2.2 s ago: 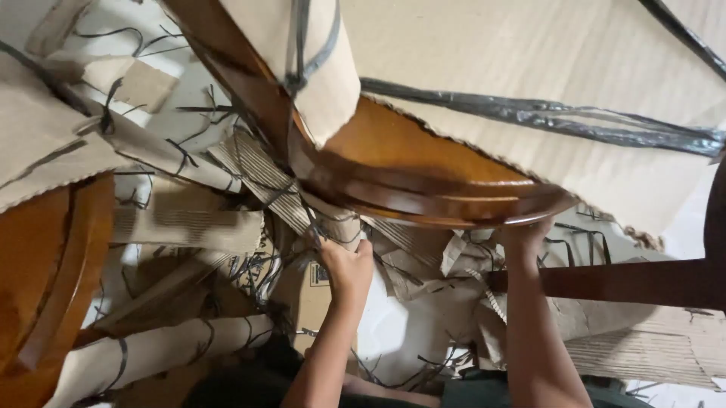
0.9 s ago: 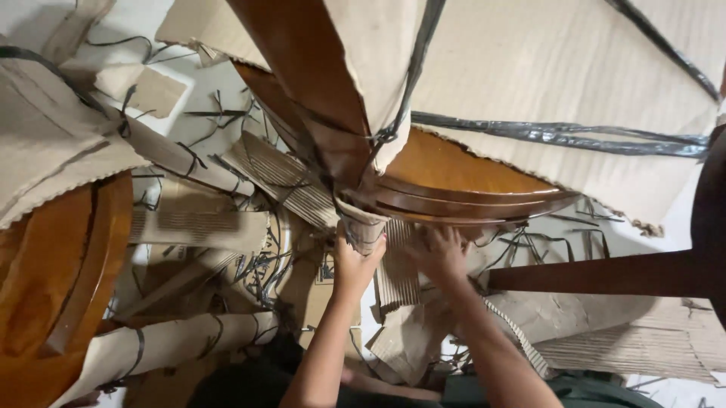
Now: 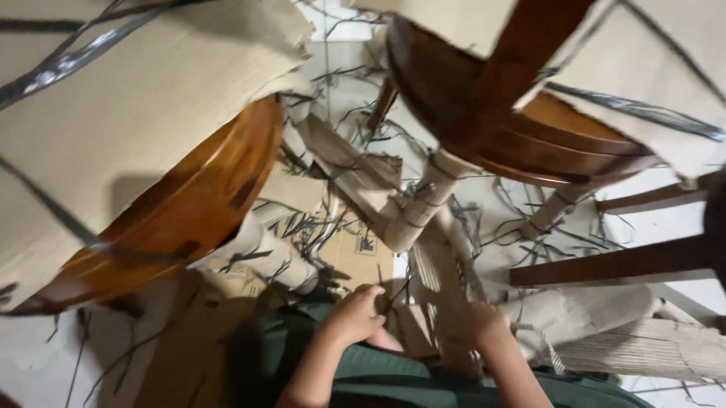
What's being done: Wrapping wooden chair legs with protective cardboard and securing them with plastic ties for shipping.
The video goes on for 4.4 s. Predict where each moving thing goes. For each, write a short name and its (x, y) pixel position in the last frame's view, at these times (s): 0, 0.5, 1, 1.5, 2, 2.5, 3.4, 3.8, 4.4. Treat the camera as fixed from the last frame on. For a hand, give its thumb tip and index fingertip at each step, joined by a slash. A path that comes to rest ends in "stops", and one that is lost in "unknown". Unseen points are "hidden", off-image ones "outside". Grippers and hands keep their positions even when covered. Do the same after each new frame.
long corrugated cardboard strip: (346, 172) (346, 172) (371, 194) (351, 219) (407, 272) (439, 294) (439, 294) (445, 298) (508, 348)
torn corrugated cardboard scrap: (440, 283) (450, 259) stops
left hand: (382, 314)/(384, 290) (344, 235)/(303, 215) (351, 250)/(339, 236) (390, 334)/(382, 315) (422, 367)/(423, 335) (380, 309)/(372, 298) (428, 299)/(383, 276) (468, 326)/(426, 299) (517, 371)/(510, 351)
right hand: (451, 322)/(460, 288) (345, 253)/(345, 242) (361, 216)/(366, 205) (375, 276)/(376, 277) (446, 343)/(448, 323) (329, 256)/(338, 217) (457, 299)/(471, 253) (455, 327)/(473, 292) outside

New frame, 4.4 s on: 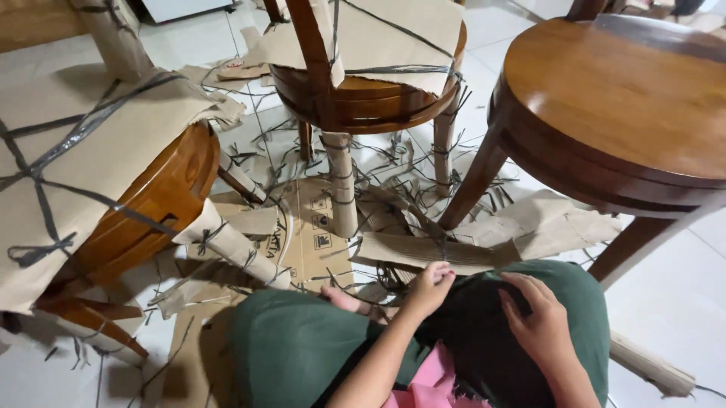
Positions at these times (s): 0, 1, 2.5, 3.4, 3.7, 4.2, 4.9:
smooth tan cardboard sheet: (510, 221) (510, 221) (490, 233) (462, 206) (453, 203) (475, 193) (480, 182)
left hand: (452, 275)/(448, 268) (485, 344)/(489, 341) (444, 289)/(442, 288) (457, 219)/(458, 198) (466, 227)/(451, 199) (465, 198)/(467, 183) (472, 191)/(468, 180)
right hand: (503, 294)/(501, 277) (486, 339)/(481, 324) (474, 268)/(469, 241) (478, 234)/(494, 208) (461, 229)/(461, 206) (487, 204)/(485, 191) (476, 205)/(489, 206)

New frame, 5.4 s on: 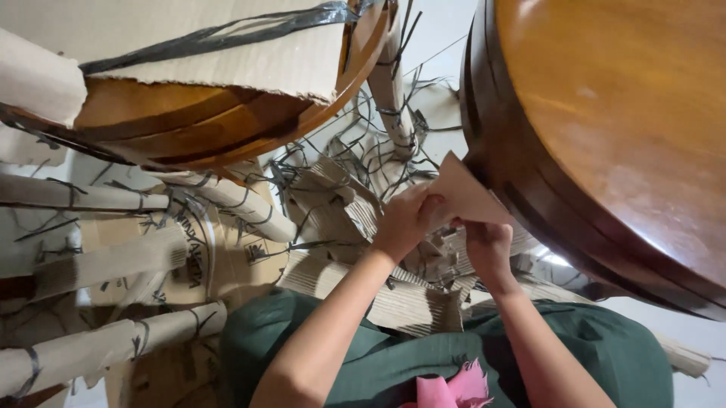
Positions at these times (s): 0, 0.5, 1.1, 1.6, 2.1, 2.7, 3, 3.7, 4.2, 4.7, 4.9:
smooth tan cardboard sheet: (465, 198) (462, 215) (457, 218) (457, 218) (457, 218) (457, 218) (457, 218) (458, 225) (474, 249) (458, 223) (461, 226)
black plastic tie: hidden hidden hidden (387, 270) (407, 274) (436, 278) (441, 272) (552, 270) (503, 228) (457, 188) (439, 172)
left hand: (440, 196)/(440, 192) (436, 224)/(421, 179) (382, 286)/(377, 267) (383, 277)/(379, 266) (390, 279)/(395, 293) (410, 277)/(422, 276) (399, 269)/(406, 278) (442, 238)/(427, 206) (418, 272)/(443, 269) (428, 188)/(421, 148) (425, 182)/(435, 168)
right hand: (468, 211)/(459, 215) (466, 222)/(476, 201) (451, 259)/(450, 254) (392, 284)/(391, 280) (459, 261)/(452, 268) (447, 291)/(446, 282) (485, 288)/(476, 290) (584, 292)/(579, 297) (543, 239)/(552, 256) (510, 214)/(518, 229) (506, 210)/(515, 225)

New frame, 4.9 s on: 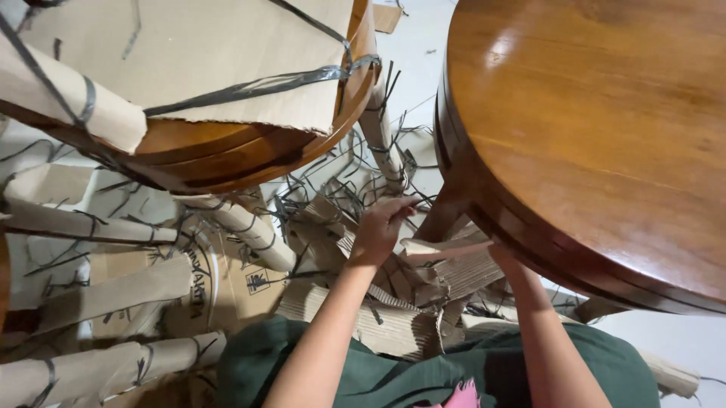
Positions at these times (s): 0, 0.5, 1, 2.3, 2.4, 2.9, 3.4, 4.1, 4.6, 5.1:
smooth tan cardboard sheet: (445, 249) (443, 254) (439, 235) (436, 226) (434, 228) (450, 217) (443, 225) (444, 220) stops
black plastic tie: (422, 202) (402, 227) (407, 237) (400, 199) (401, 199) (437, 235) (451, 239) (471, 244) (458, 243) (459, 234)
left hand: (411, 211)/(418, 198) (384, 234)/(387, 243) (398, 225)/(411, 234) (360, 204)/(374, 212) (358, 204)/(371, 210) (422, 250)/(429, 264) (431, 221)/(432, 219) (443, 227)/(445, 227) (451, 232)/(453, 237) (453, 230)/(457, 233)
right hand: (483, 234)/(492, 248) (464, 268)/(479, 271) (467, 253)/(479, 260) (434, 243)/(431, 194) (428, 240)/(432, 190) (438, 237)/(439, 232) (440, 239)/(429, 226) (471, 276)/(487, 248) (452, 263)/(444, 257) (448, 252)/(443, 248)

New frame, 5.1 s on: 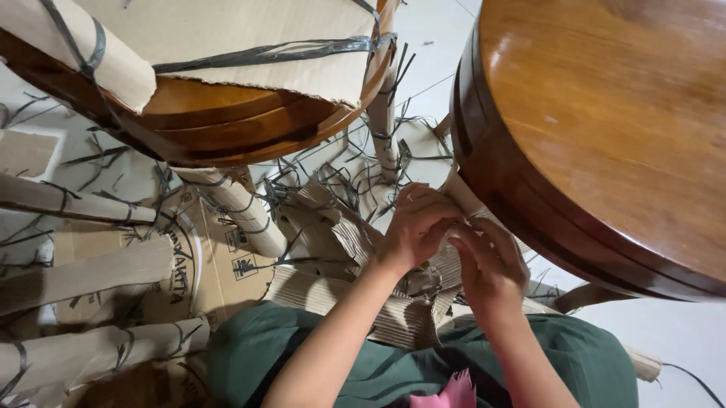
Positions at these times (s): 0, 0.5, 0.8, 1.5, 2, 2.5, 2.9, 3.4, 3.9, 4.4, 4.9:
black plastic tie: (468, 216) (457, 212) (458, 215) (449, 213) (454, 219) (454, 210) (464, 216) (465, 226) (463, 222) (461, 220) (458, 213)
left hand: (460, 213)/(465, 216) (454, 214)/(455, 212) (453, 215)/(457, 213) (424, 231)/(434, 209) (442, 217)/(439, 220) (434, 205)/(435, 208) (454, 214)/(446, 213) (455, 219)/(462, 219) (459, 226)/(462, 222) (459, 217)/(451, 217) (453, 210)/(454, 200)
right hand: (458, 233)/(454, 228) (468, 225)/(461, 216) (464, 230)/(456, 224) (461, 225)/(455, 225) (465, 225)/(465, 225) (478, 217)/(479, 221) (476, 223)/(477, 227) (469, 244)/(469, 244) (459, 233)/(467, 220) (467, 228)/(462, 230) (463, 225)/(456, 220)

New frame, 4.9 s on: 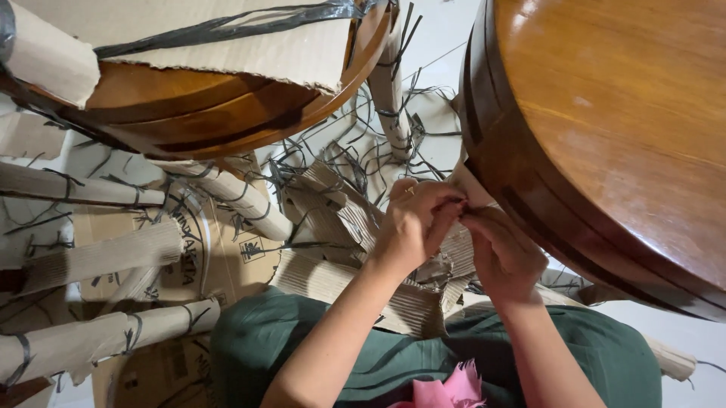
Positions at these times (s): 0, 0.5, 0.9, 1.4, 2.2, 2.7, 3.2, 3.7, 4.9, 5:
left hand: (459, 203)/(460, 191) (459, 218)/(451, 187) (460, 223)/(444, 215) (456, 221)/(431, 178) (453, 215)/(416, 198) (448, 206)/(422, 213) (356, 269)/(357, 253) (381, 265)/(380, 256) (382, 269)/(379, 265) (367, 264)/(368, 265)
right hand: (470, 220)/(461, 215) (475, 216)/(467, 213) (468, 217)/(467, 217) (465, 225)/(466, 221) (467, 230)/(463, 218) (475, 226)/(494, 259) (455, 277)/(456, 272) (404, 264)/(414, 261) (386, 247)/(384, 239) (380, 243)/(385, 235)

